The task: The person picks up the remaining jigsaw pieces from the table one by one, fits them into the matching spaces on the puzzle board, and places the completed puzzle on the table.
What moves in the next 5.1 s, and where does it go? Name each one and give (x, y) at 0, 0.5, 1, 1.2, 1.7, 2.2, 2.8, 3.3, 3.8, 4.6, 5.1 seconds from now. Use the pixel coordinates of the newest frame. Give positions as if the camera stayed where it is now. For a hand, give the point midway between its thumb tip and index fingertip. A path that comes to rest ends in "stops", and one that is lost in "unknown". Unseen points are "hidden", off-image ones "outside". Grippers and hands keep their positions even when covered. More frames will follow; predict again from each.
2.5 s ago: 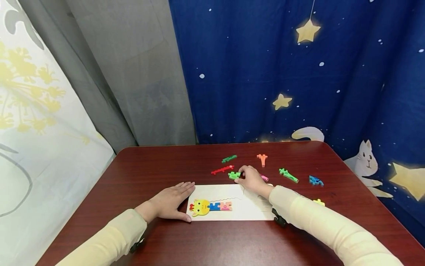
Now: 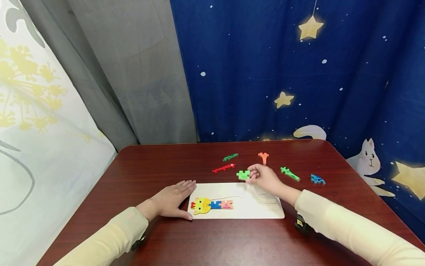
light green square jigsaw piece: (244, 175) (242, 181) (241, 187) (240, 189) (239, 196) (239, 200) stops
right hand: (244, 176) (242, 183) (241, 188) (240, 191) (239, 198) (238, 202) (238, 203) stops

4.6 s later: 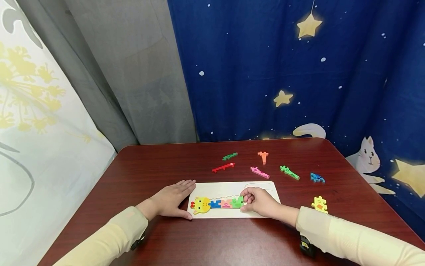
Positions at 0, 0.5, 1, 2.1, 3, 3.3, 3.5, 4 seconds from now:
right hand: (237, 205) (237, 205) (238, 206) (238, 204) (235, 185) (233, 179) (232, 175) (229, 169)

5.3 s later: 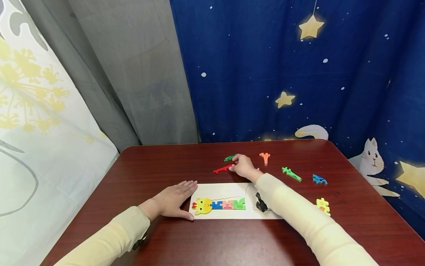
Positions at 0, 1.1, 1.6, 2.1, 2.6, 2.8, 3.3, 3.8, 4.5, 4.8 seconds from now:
long red jigsaw piece: (225, 168) (225, 168) (225, 168) (225, 168) (225, 168) (225, 166) (225, 165) (223, 163) (227, 160) (228, 160)

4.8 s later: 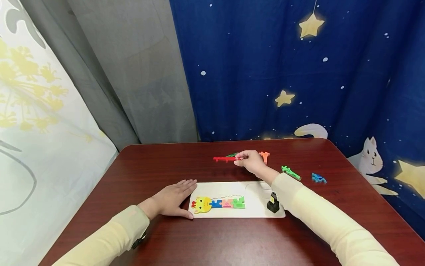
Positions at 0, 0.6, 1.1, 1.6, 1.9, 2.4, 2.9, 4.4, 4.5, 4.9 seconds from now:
long red jigsaw piece: (227, 159) (229, 165) (231, 171) (231, 178) (230, 181) (228, 187) (227, 192) (226, 196) stops
right hand: (231, 161) (234, 168) (237, 174) (237, 181) (237, 184) (235, 190) (233, 194) (232, 199) stops

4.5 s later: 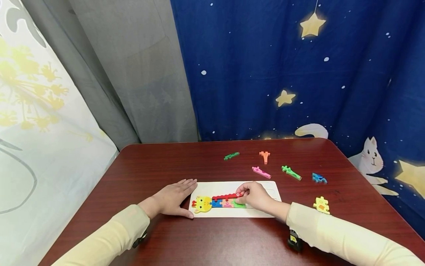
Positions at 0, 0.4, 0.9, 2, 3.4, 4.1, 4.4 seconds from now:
right hand: (232, 199) (232, 199) (232, 200) (232, 198) (235, 186) (247, 174) (255, 170)

